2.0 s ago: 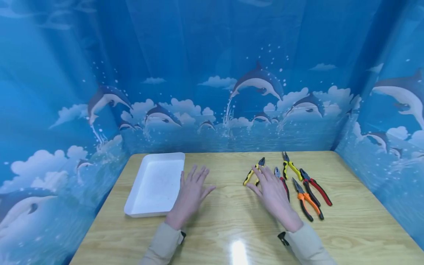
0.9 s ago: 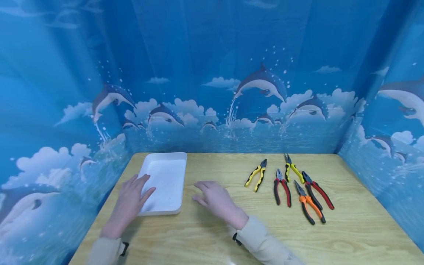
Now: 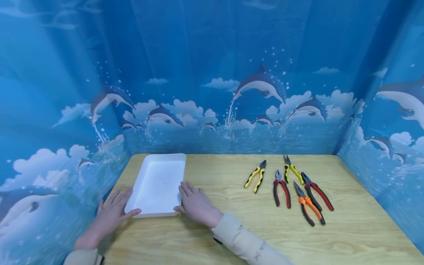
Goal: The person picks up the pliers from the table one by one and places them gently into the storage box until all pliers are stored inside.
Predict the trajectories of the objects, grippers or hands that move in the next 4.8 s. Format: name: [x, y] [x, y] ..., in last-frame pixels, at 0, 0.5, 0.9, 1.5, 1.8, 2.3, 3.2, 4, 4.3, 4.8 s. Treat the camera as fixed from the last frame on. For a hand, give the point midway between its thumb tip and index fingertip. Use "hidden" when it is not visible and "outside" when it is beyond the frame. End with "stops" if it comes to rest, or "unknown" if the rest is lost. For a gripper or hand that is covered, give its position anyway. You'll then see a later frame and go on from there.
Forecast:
white rectangular storage tray: [158, 185] [158, 185] [161, 185] [163, 185] [165, 185] [168, 185] [172, 185] [176, 184] [177, 185] [179, 185]
left hand: [136, 199] [136, 199] [138, 199] [141, 199] [144, 198] [147, 198] [151, 199] [154, 199] [155, 199] [158, 199]

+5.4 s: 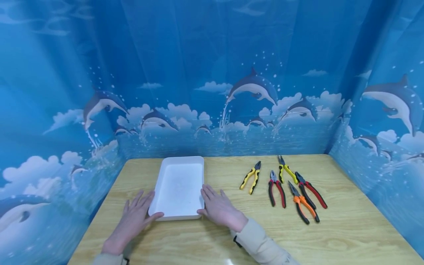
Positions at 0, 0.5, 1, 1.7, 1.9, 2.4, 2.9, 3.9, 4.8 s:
white rectangular storage tray: [179, 188] [181, 188] [184, 187] [188, 187] [189, 187] [191, 187] [193, 187] [198, 186] [204, 186]

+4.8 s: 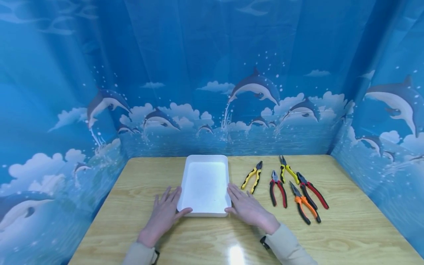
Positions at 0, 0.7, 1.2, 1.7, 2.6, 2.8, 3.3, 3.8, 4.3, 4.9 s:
white rectangular storage tray: [205, 185] [210, 185] [213, 185] [216, 184] [221, 185] [223, 185] stops

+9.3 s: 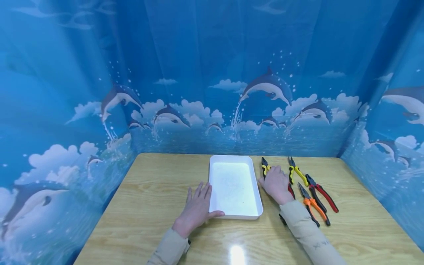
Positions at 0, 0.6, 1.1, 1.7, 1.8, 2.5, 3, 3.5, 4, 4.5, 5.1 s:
yellow and black combination pliers: [266, 170] [266, 166] [261, 166] [244, 167] [241, 167] [229, 183] [226, 186] [220, 190] stops
right hand: [267, 177] [267, 174] [261, 176] [245, 174] [242, 175] [231, 189] [227, 194] [223, 199] [222, 200] [220, 201] [229, 183]

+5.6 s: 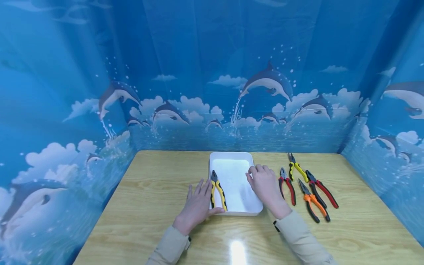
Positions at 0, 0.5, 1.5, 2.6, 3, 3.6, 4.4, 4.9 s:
red and black combination pliers: [286, 184] [285, 183] [284, 182] [283, 176] [279, 173] [273, 173] [243, 178] [238, 188]
right hand: [249, 174] [272, 175] [282, 192] [284, 184] [280, 183] [274, 182] [246, 186] [240, 195]

